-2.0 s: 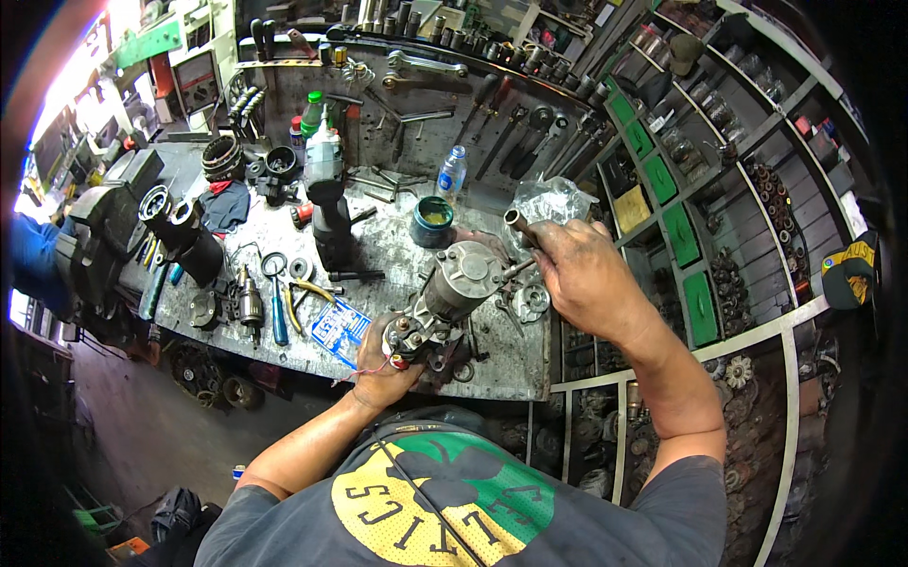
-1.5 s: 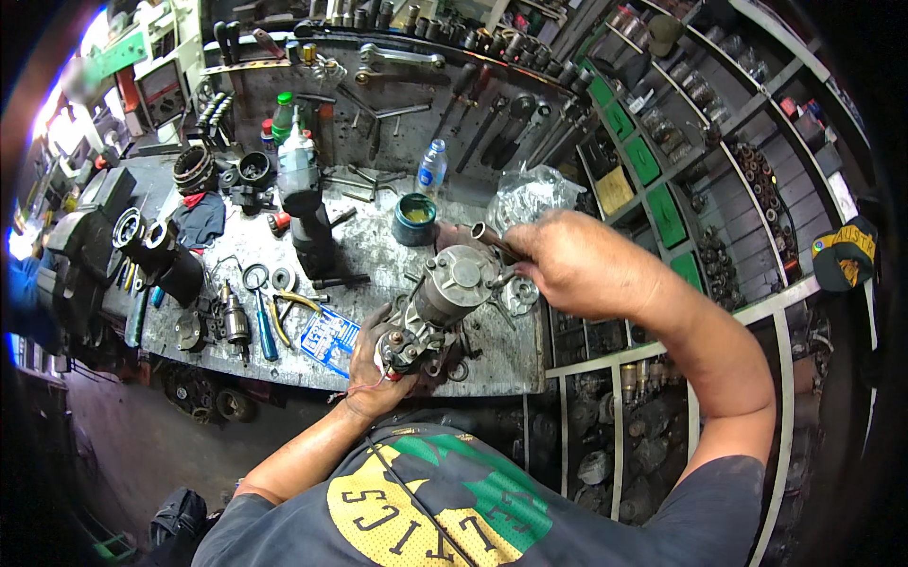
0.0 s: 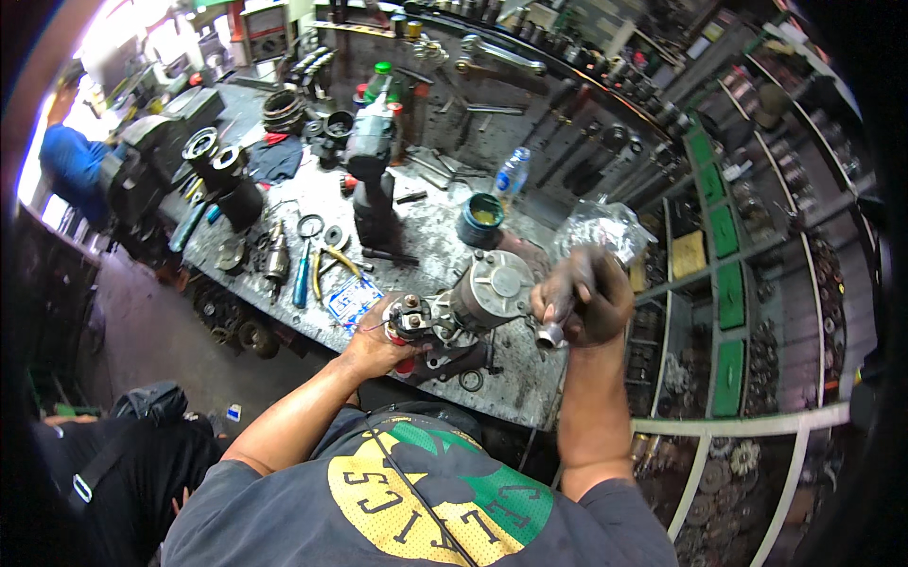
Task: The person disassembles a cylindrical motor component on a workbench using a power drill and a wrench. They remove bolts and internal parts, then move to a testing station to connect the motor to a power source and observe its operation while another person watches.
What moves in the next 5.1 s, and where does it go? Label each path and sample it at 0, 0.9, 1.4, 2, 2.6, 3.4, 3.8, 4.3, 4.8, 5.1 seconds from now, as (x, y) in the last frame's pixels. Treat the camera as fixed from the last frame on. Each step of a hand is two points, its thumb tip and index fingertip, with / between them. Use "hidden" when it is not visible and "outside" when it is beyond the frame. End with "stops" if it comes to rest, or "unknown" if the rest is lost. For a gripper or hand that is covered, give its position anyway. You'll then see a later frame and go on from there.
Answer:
Y-shaped socket wrench: (565, 309) (549, 303) (592, 310) (568, 280) (641, 253) (498, 338) stops
cordless impact driver: (372, 177) (372, 177) (372, 177) (372, 177) (372, 177) (372, 177) (372, 177) (353, 213) (312, 293) (509, 521)
short silver screwdriver bit socket: (383, 94) (383, 94) (383, 94) (383, 94) (383, 94) (383, 94) (383, 94) (345, 148) (267, 187) (565, 375)
red, white and green rag: (404, 360) (404, 358) (399, 353) (401, 350) (379, 328) (369, 316) stops
left hand: (426, 351)/(416, 305) (432, 355)/(426, 302) (418, 361)/(414, 313) (429, 358)/(426, 303) (402, 344)/(383, 302) (393, 265)/(391, 261) (364, 84)/(366, 106) (357, 120)/(364, 122) (339, 96)/(336, 99) (360, 229)/(357, 221)
right hand: (616, 250)/(589, 296) (519, 301)/(547, 266) (596, 312)/(553, 325) (541, 236)/(533, 235) (647, 257)/(648, 236) (552, 363)/(564, 334) (446, 424)/(451, 393) (334, 245)/(387, 214) (280, 300)/(282, 275) (473, 526)/(504, 404)

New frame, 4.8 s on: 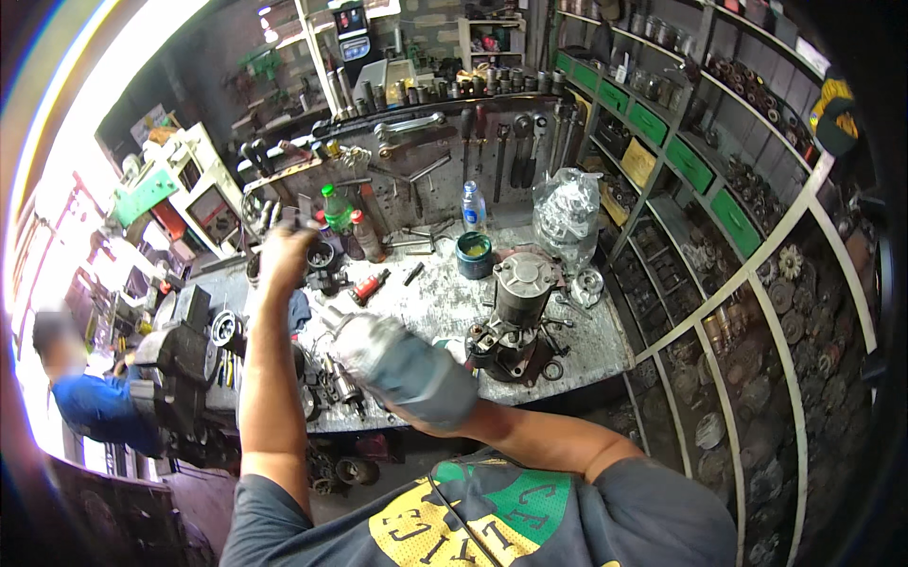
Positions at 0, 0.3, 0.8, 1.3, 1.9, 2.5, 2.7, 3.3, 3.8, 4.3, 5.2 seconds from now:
cordless impact driver: (404, 371) (629, 361) (660, 333) (689, 307) (643, 268) (629, 319) (705, 313) (661, 331) (660, 349) (682, 339) (647, 193)
cylindrical starter motor: (515, 315) (515, 315) (515, 315) (515, 315) (515, 315) (515, 315) (515, 315) (515, 315) (515, 315) (515, 315) (518, 341)
long black socket: hidden hidden (492, 300) (645, 296) (399, 319) (494, 315) (389, 288) (497, 308) (582, 330) (614, 309) (560, 250)
short silver screwdriver bit socket: (328, 315) (585, 267) (583, 312) (639, 292) (583, 279) (521, 318) hidden hidden hidden (419, 326) (419, 326)
left hand: (316, 230)/(312, 235) (389, 324)/(382, 320) (410, 257)/(435, 263) (658, 305)/(642, 286) (391, 327)/(384, 316) (529, 345)/(530, 313) (411, 294)/(400, 296) (401, 253)/(425, 256) (481, 276)/(512, 284) (504, 236)/(545, 259) (556, 284)/(560, 269)
right hand: (381, 394)/(373, 374) (619, 398)/(578, 321) (629, 365)/(626, 332) (668, 340)/(662, 302) (640, 308)/(615, 274) (627, 372)/(609, 343) (695, 376)/(677, 299) (630, 376)/(614, 341) (631, 381)/(610, 355) (640, 371)/(628, 342) (648, 243)/(640, 235)

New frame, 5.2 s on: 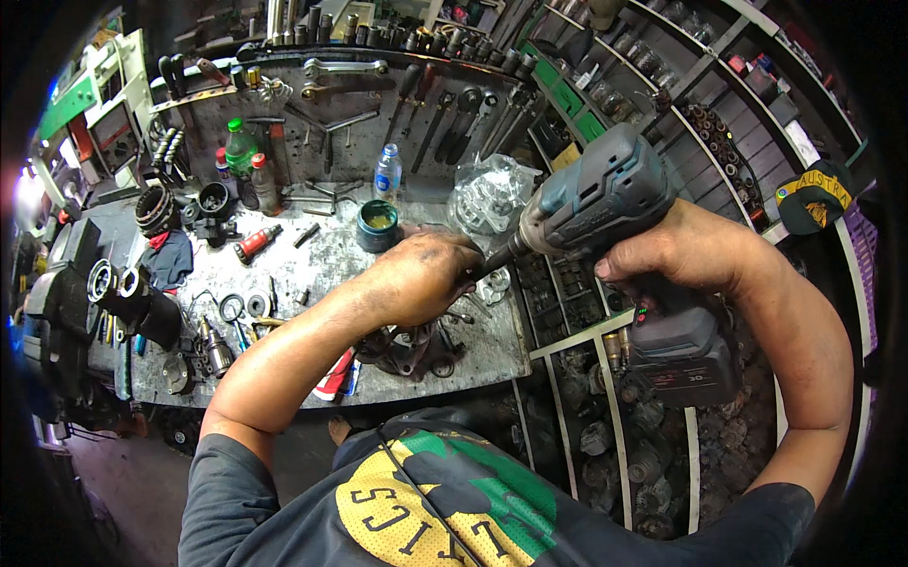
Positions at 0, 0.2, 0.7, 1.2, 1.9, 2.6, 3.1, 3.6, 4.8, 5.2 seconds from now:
cordless impact driver: (617, 220) (606, 207) (611, 195) (627, 150) (510, 151) (533, 144) (543, 147) (673, 218) (557, 326) (566, 331)
cylindrical starter motor: (414, 340) (406, 339) (405, 335) (413, 309) stops
long black socket: (494, 259) (488, 254) (484, 245) (494, 221) (373, 223) (391, 225) (408, 224) (544, 163) (559, 247) (561, 249)
long through bolt: hidden hidden hidden hidden hidden hidden hidden (420, 241) (447, 168) hidden
long through bolt: hidden hidden hidden hidden hidden hidden hidden hidden (496, 254) (466, 260)
left hand: (468, 285)/(475, 269) (463, 288)/(470, 272) (462, 289)/(467, 267) (482, 249)/(481, 219) (411, 251)/(415, 235) (413, 265)/(418, 238) (410, 266)/(410, 245) (419, 233)/(407, 223) (478, 194)/(469, 166) (469, 279)/(464, 257)
right hand: (602, 276)/(589, 261) (590, 256)/(591, 260) (605, 245)/(608, 248) (615, 212)/(606, 203) (511, 218)/(501, 206) (529, 200)/(540, 202) (534, 204)/(550, 205) (655, 255)/(635, 198) (534, 331)/(541, 313) (538, 332)/(540, 327)

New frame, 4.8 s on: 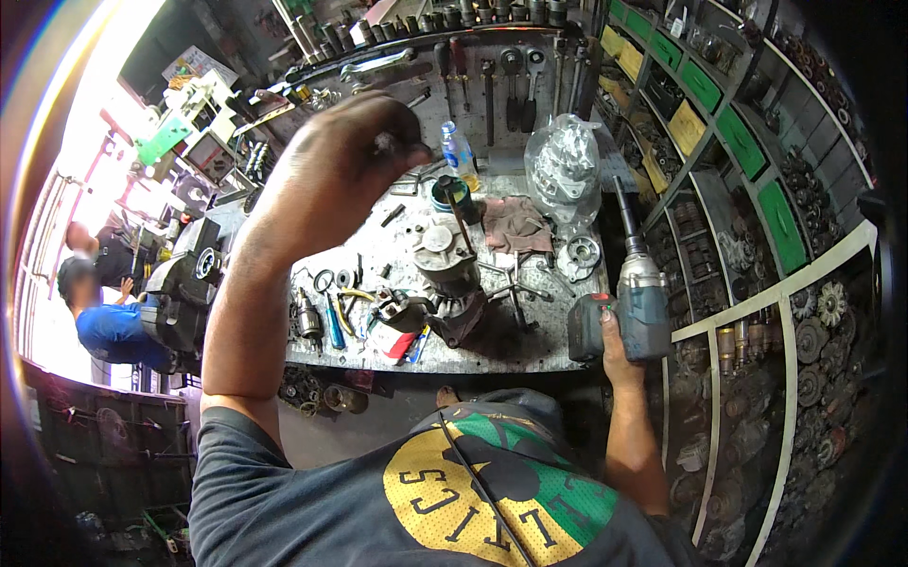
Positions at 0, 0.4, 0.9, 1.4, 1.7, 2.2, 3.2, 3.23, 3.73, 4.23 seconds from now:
cordless impact driver: (634, 312) (652, 319) (657, 322) (647, 324) (633, 326) (622, 333) (667, 398) (667, 398) (585, 376) (590, 384)
long black socket: (626, 213) (644, 218) (658, 222) (640, 221) (627, 215) (616, 218) (410, 243) (409, 244) (398, 244) (387, 245)
short silver screwdriver bit socket: hidden hidden hidden hidden hidden hidden hidden hidden (400, 254) (486, 337)
long through bolt: (386, 143) hidden hidden hidden hidden hidden (410, 266) stops
long through bolt: (460, 220) (465, 230) (394, 26) hidden hidden hidden (426, 255) stops
left hand: (419, 160)/(406, 135) (472, 250)/(474, 227) (407, 88)/(424, 88) (428, 253)/(418, 247) (446, 256)/(461, 248) (446, 257)/(459, 241) (395, 247)/(397, 232) (395, 253)/(397, 240) (382, 250)/(379, 241) (460, 318)/(459, 315)
right hand: (605, 315)/(617, 294) (618, 317)/(624, 311) (640, 314)/(625, 320) (617, 323)/(630, 303) (607, 322)/(620, 300) (597, 327)/(604, 305) (640, 410)/(662, 375) (636, 411)/(658, 375) (561, 383)/(567, 339) (544, 409)/(534, 379)

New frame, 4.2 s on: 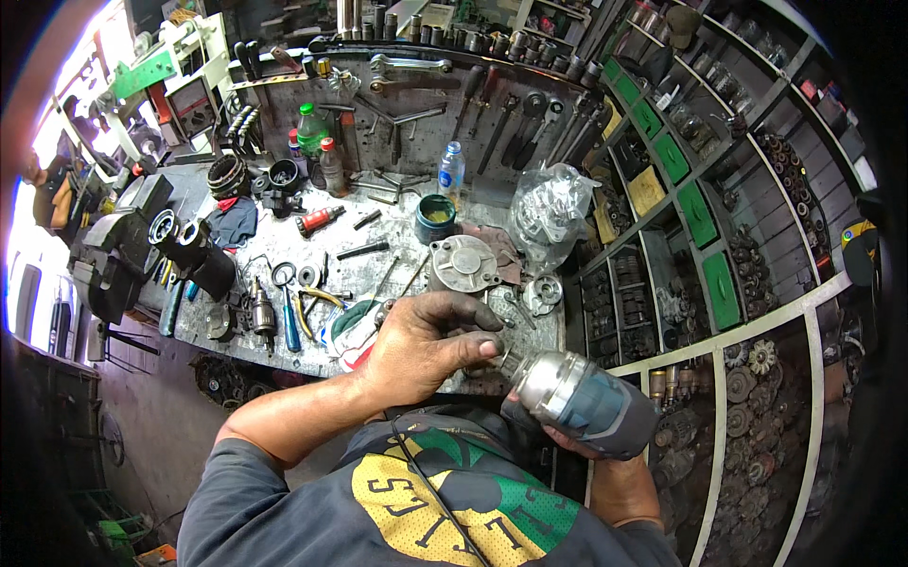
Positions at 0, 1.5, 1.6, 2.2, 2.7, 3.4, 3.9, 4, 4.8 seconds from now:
cordless impact driver: (585, 405) (497, 238) (495, 227) (469, 225) (496, 237) (443, 207) (440, 199) (451, 200) (640, 284)
cylindrical starter motor: (457, 283) (433, 340) (433, 338) (436, 341) (434, 340) (443, 304) stops
short silver screwdriver bit socket: (502, 360) hidden hidden hidden hidden (412, 233) (476, 228) (488, 228) (574, 225)
left hand: (493, 341)/(486, 337) (493, 285)/(505, 254) (490, 283)/(504, 253) (488, 281)/(499, 266) (489, 278)/(496, 265) (445, 257)/(452, 242) (445, 260)/(454, 247) (446, 261)/(454, 247) (402, 205)/(410, 195)
right hand: (539, 427)/(536, 401) (556, 308)/(565, 309) (557, 305)/(565, 306) (544, 300)/(557, 307) (556, 301)/(563, 300) (503, 260)/(520, 269) (510, 262)/(525, 273) (511, 258)/(528, 266) (608, 308)/(607, 277)

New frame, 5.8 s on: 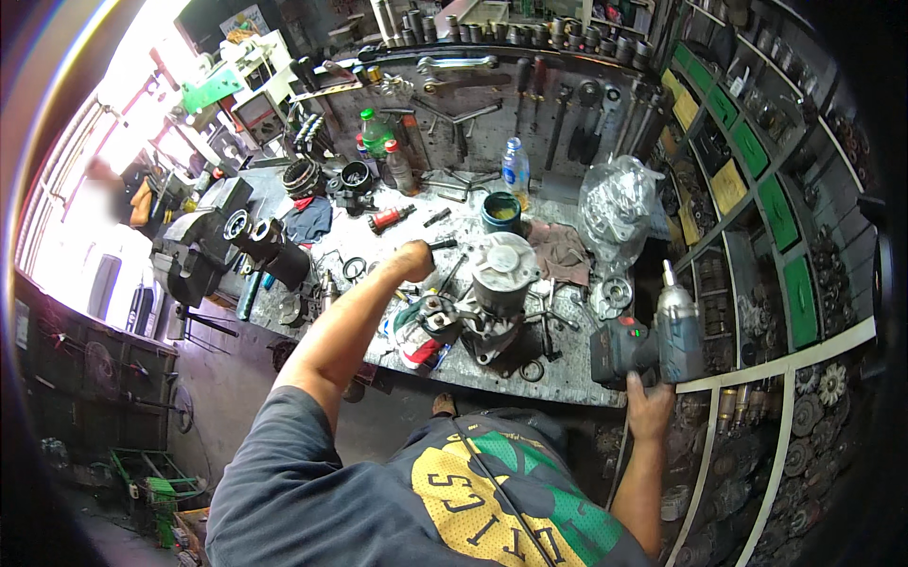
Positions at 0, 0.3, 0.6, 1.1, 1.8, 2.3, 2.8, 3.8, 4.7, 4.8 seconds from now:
cylindrical starter motor: (487, 301) (487, 301) (487, 301) (487, 301) (487, 301) (487, 301) (487, 301) (494, 300) (506, 299) (506, 299)
round metal motor end cap: (502, 259) (502, 259) (502, 259) (502, 259) (502, 259) (502, 259) (502, 259) (506, 258) (422, 256) (429, 259)
left hand: (429, 267)/(422, 266) (426, 220)/(418, 208) (267, 528)/(307, 525) (201, 468)/(253, 496) outside (244, 500)/(258, 478) (374, 302)/(362, 300) (492, 305)/(510, 215) (435, 279)/(421, 252) (439, 283)/(426, 253)
right hand: (632, 375)/(659, 354) (602, 432)/(636, 411) (566, 380)/(574, 364) (548, 328)/(558, 326) (578, 307)/(578, 302) (572, 311)/(582, 296) (583, 336)/(604, 309) (523, 352)/(525, 359) (543, 376)/(553, 381) (543, 374)/(556, 378)

